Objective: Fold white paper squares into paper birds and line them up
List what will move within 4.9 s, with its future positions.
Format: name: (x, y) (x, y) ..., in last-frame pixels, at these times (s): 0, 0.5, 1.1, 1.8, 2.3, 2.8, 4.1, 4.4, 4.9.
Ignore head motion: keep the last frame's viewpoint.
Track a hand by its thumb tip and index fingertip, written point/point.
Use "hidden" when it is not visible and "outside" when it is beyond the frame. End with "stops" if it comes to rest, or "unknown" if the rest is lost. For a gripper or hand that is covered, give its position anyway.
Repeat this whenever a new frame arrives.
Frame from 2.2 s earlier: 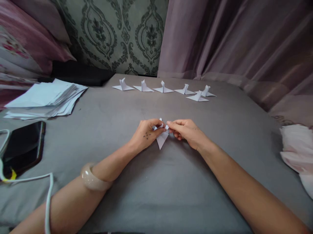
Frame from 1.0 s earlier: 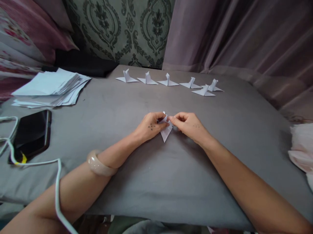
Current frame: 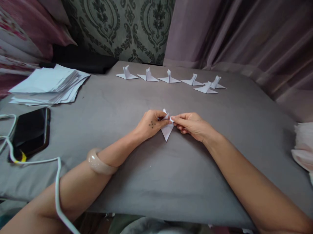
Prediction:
white paper bird: (167, 127) (167, 127) (168, 127) (167, 123) (169, 122) (169, 125) (168, 121) (162, 113) (160, 114)
left hand: (171, 121)/(169, 123) (171, 121)/(169, 123) (172, 121)/(170, 122) (170, 116)/(169, 118) (168, 117)/(165, 121) (169, 118)/(164, 124) (165, 114)/(162, 120) (164, 109)/(160, 113) (152, 101)/(153, 108)
right hand: (169, 118)/(172, 123) (169, 120)/(174, 123) (172, 119)/(178, 123) (174, 116)/(172, 116) (174, 113)/(172, 113) (171, 111)/(173, 116) (171, 106)/(169, 113) (167, 117)/(164, 115) (170, 121)/(168, 118)

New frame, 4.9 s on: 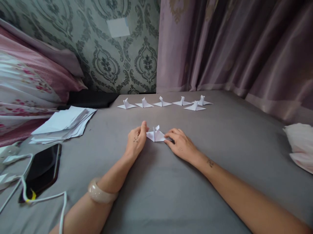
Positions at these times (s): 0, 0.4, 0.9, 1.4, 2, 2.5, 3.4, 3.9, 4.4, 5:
white paper bird: (156, 135) (162, 132) (163, 137) (161, 141) (161, 142) stops
left hand: (147, 125)/(150, 131) (153, 136)/(156, 136) (157, 140)/(156, 135) (156, 131)/(155, 134) (157, 134)/(156, 134) (158, 135)/(155, 133) (157, 136)/(155, 138) (157, 138)/(154, 138) (157, 137)/(158, 137) (162, 139)/(160, 137)
right hand: (166, 140)/(164, 138) (172, 135)/(168, 136) (166, 139)/(168, 141) (165, 141)/(164, 142) (161, 140)/(160, 139) stops

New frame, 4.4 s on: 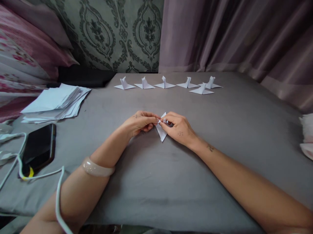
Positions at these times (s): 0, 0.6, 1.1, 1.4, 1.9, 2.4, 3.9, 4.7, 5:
left hand: (158, 121)/(160, 121) (163, 123)/(162, 122) (161, 130)/(161, 115) (163, 126)/(164, 118) (163, 121)/(162, 120) (161, 120)/(164, 121) (164, 120)/(166, 119) stops
right hand: (162, 122)/(161, 126) (164, 123)/(162, 123) (171, 125)/(165, 122) (174, 122)/(170, 120) (169, 122)/(164, 120) (161, 116)/(164, 121) (162, 117)/(165, 120) (166, 120)/(168, 122) (166, 120)/(170, 121)

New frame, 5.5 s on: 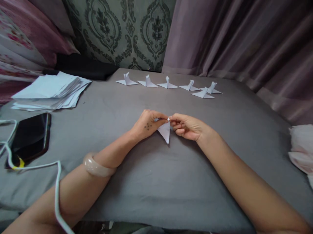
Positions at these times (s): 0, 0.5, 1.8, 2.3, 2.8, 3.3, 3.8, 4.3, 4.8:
white paper bird: (165, 129) (165, 129) (166, 130) (165, 131) (165, 130) (163, 125) stops
left hand: (167, 121)/(170, 121) (167, 121)/(170, 121) (172, 123)/(172, 122) (172, 122)/(171, 122) (171, 123)/(170, 120) (163, 123)/(167, 110) (161, 122)/(162, 124) (160, 115)/(163, 112) (168, 110)/(163, 110)
right hand: (169, 119)/(174, 119) (169, 121)/(174, 121) (171, 123)/(177, 122) (173, 123)/(172, 124) (175, 122)/(173, 125) (176, 129)/(166, 125) (172, 131)/(165, 130) (167, 129)/(164, 131) (165, 128)/(166, 130)

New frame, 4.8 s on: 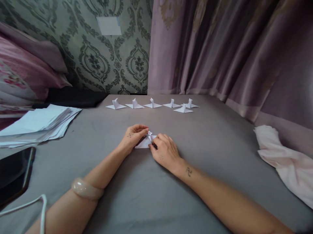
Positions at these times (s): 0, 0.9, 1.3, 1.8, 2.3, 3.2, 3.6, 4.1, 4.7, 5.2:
white paper bird: (148, 141) (161, 109) stops
white paper square: (33, 121) (33, 121) (33, 121) (33, 121) (33, 121) (46, 116) (12, 106) (117, 112) (143, 141) (142, 138)
left hand: (151, 129)/(148, 129) (139, 121)/(137, 126) (139, 123)/(136, 126) (107, 123)/(105, 124) (11, 133)/(14, 128) (57, 121)/(33, 118) (25, 116)/(21, 113) (105, 112)/(110, 110) (132, 142)/(129, 149) (121, 157)/(132, 149)
right hand: (151, 145)/(153, 146) (164, 111)/(165, 112) (163, 120)/(163, 119) (163, 132)/(160, 129) (161, 132)/(159, 128) (162, 132)/(161, 128) (162, 131)/(161, 127) (163, 129)/(164, 118) (165, 143)/(154, 145) (155, 141)/(153, 143)

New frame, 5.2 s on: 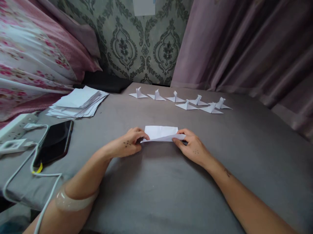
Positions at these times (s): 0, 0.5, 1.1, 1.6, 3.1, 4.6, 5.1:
white paper square: (162, 134) (162, 133) (161, 134) (161, 134) (161, 134) (162, 127) (166, 132)
left hand: (140, 148)/(150, 142) (150, 134)/(142, 141) (148, 135)/(143, 141) (148, 136)/(143, 141) (156, 139)/(152, 137) (167, 135)/(166, 136) (160, 123)/(161, 128)
right hand: (174, 139)/(172, 141) (175, 135)/(181, 142) (177, 136)/(181, 142) (177, 137)/(181, 141) (163, 140)/(168, 136) (187, 135)/(188, 128) (172, 134)/(174, 132)

